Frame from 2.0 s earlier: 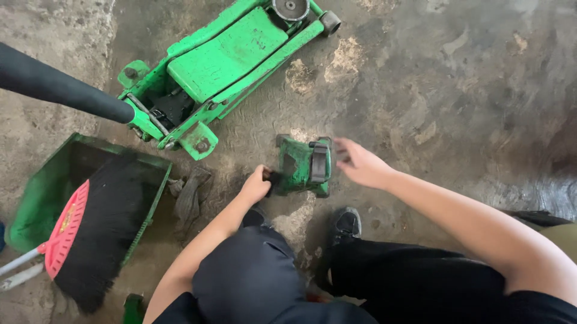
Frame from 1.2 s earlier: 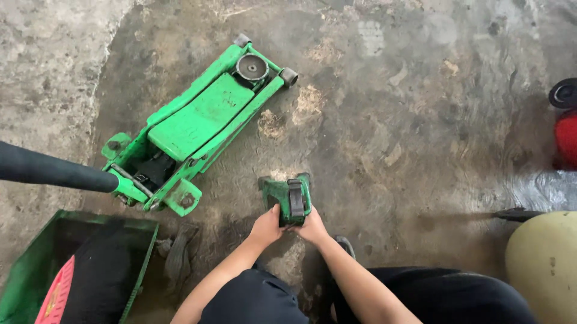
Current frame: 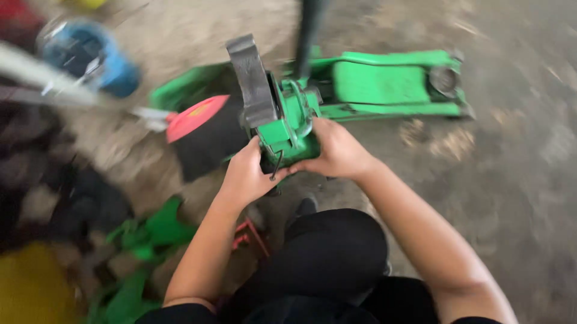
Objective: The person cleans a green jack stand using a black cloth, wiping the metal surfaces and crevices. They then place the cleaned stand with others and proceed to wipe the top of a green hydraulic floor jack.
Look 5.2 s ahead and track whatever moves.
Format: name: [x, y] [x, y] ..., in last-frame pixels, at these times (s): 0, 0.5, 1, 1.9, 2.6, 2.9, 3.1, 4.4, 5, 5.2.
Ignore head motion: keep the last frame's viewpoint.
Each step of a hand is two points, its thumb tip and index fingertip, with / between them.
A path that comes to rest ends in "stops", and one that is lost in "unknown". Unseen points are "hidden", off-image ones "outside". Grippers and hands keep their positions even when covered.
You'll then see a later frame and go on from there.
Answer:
green jack stand: [279, 117] [121, 199] [106, 239] outside [187, 301] [187, 301] [189, 299] [202, 284] [202, 282] [191, 277]
black cloth: [268, 164] [163, 222] [149, 254] hidden hidden hidden hidden hidden [226, 294] [246, 290]
left hand: [291, 171]/[275, 134] [180, 210]/[149, 212] [165, 247]/[131, 250] [185, 300]/[159, 313] [227, 289]/[206, 297] [220, 284]/[205, 293] [223, 283]/[209, 294] [230, 274]/[218, 285] [233, 282]/[211, 300] [235, 282]/[219, 299]
right hand: [295, 173]/[298, 129] [170, 222]/[150, 193] [156, 238]/[126, 222] [168, 302]/[147, 303] [212, 282]/[198, 289] [215, 284]/[197, 281] [212, 284]/[195, 286] [225, 271]/[211, 271] [228, 263]/[215, 251] [214, 265]/[203, 251]

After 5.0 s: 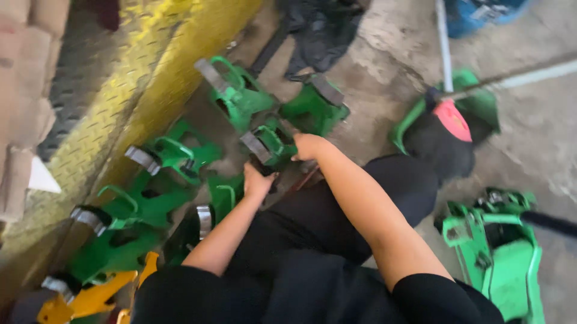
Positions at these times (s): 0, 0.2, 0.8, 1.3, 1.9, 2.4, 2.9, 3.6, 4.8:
green jack stand: [270, 144] [277, 133] [277, 133] hidden hidden hidden hidden hidden hidden
black cloth: [265, 170] [274, 188] [457, 181] outside [527, 282] [513, 230] [497, 269] [498, 266] [487, 224]
left hand: [278, 173]/[255, 158] [279, 175]/[256, 165] [453, 173]/[445, 166] outside [554, 234]/[550, 231] [568, 260]/[570, 255] [525, 267]/[521, 263] outside outside
right hand: [293, 161]/[297, 143] [302, 154]/[308, 137] [492, 202]/[511, 192] outside [528, 287]/[532, 284] [497, 228]/[512, 223] [489, 270]/[493, 261] [492, 269]/[497, 261] [481, 234]/[485, 222]

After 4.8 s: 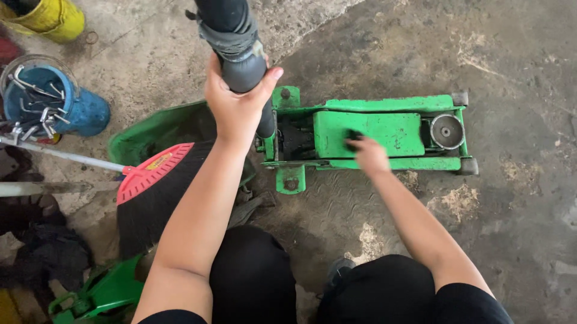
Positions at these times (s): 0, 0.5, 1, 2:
black cloth: [353, 140] [321, 138] [342, 129] [309, 143]
right hand: [362, 150]/[350, 141] [331, 148]/[318, 140] [348, 137]/[337, 131] [316, 152]/[310, 150]

